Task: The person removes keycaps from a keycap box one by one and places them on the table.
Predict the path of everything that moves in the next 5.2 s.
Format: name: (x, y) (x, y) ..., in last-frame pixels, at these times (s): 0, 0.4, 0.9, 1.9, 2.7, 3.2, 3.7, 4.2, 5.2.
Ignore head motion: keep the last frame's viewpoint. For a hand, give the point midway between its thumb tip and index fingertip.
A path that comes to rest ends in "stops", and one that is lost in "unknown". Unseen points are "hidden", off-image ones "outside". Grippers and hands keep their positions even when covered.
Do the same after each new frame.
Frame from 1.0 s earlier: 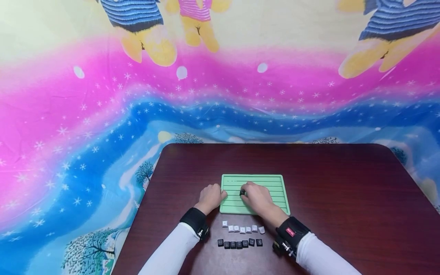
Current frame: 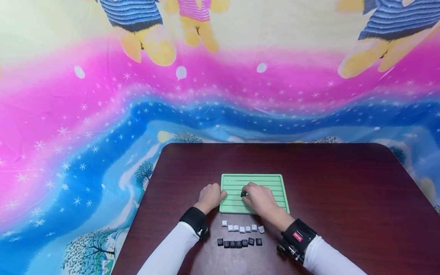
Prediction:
black keycap: (243, 194) (244, 196) (246, 199) (249, 206) (252, 210) (255, 212) (256, 217) (261, 226) (265, 238)
right hand: (245, 196) (246, 198) (248, 201) (252, 208) (254, 212) (257, 214) (258, 219) (263, 227) (271, 242)

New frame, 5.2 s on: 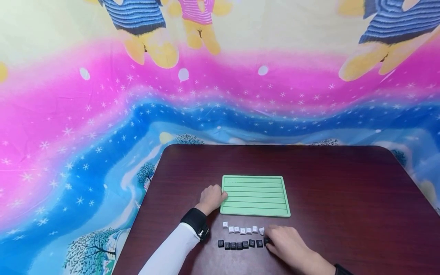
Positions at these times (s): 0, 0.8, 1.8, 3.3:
right hand: (272, 243) (270, 243) (268, 244) (278, 224)

